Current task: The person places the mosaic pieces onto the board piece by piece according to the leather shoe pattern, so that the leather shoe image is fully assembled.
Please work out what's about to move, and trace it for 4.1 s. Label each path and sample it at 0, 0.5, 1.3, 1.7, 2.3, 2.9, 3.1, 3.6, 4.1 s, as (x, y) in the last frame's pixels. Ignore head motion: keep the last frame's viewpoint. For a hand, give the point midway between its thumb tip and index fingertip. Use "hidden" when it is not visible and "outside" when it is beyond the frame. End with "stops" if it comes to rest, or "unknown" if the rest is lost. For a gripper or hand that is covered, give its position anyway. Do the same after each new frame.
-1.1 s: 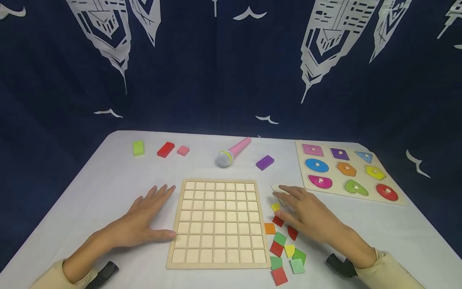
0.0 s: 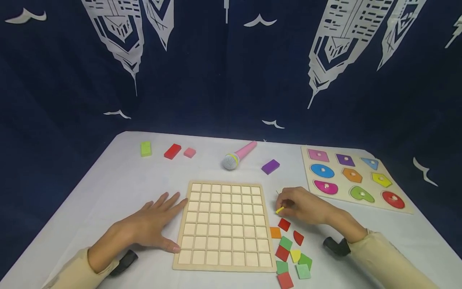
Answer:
yellow quarter-circle tile: (279, 210) (257, 203) (211, 214) (204, 217) stops
right hand: (282, 214) (258, 204) (218, 212) (211, 215) (210, 218) (211, 219) (218, 219) (263, 219) (297, 251)

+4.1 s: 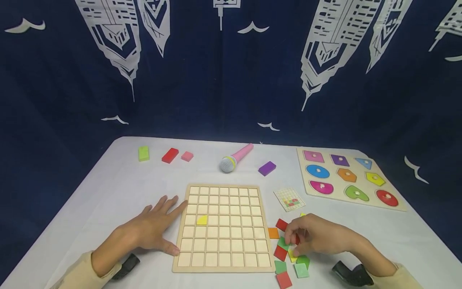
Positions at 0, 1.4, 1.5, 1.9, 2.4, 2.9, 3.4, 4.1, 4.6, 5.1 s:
yellow quarter-circle tile: (292, 256) (289, 255) (289, 253) (272, 231) (243, 219) (226, 218) stops
right hand: (294, 249) (295, 258) (294, 254) (276, 231) (246, 218) (228, 214) (227, 220) (239, 242) (273, 231) (287, 227)

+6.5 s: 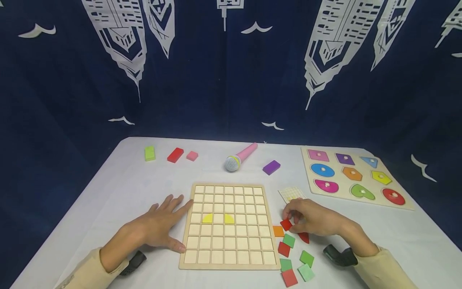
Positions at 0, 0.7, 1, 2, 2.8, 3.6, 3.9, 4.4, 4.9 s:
yellow square tile: hidden hidden hidden (308, 215) (253, 218) (218, 229) stops
right hand: (291, 226) (288, 228) (293, 225) (310, 219) (259, 221) (223, 232) (225, 235) (256, 228) (291, 222)

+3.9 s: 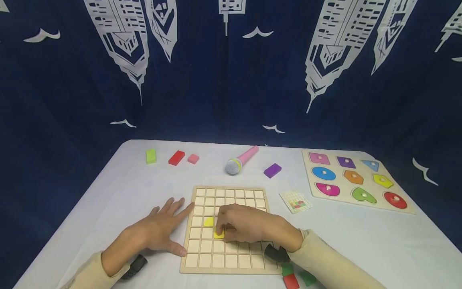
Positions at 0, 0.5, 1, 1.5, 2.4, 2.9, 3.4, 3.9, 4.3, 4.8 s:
orange square tile: (280, 234) (280, 234) (280, 234) (280, 234) (280, 234) (281, 231) (283, 227) (265, 217) (227, 226) (209, 235)
right hand: (227, 239) (258, 231) (293, 225) (301, 229) (287, 232) (287, 233) (290, 230) (272, 221) (236, 228) (217, 238)

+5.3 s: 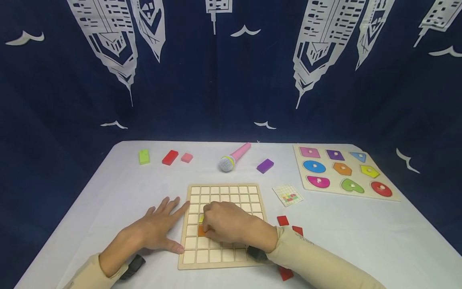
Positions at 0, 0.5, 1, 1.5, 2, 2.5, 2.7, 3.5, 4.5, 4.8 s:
bright green square tile: (301, 252) (301, 252) (301, 252) (301, 252) (301, 252) (301, 252) (301, 252) (296, 249) (241, 234) (222, 235)
right hand: (211, 234) (212, 233) (214, 232) (256, 227) (293, 232) (301, 249) (303, 251) (301, 250) (247, 236) (231, 236)

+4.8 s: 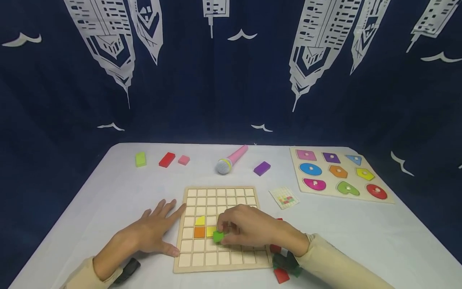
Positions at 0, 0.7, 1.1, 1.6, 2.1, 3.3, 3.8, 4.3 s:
bright green square tile: (218, 237) (268, 234) (291, 246) stops
sea-green square tile: (282, 238) (282, 238) (282, 238) (280, 237) (245, 232) (198, 245) stops
right hand: (227, 238) (273, 236) (295, 247) (284, 237) (251, 233) (209, 251) (235, 247) (280, 223)

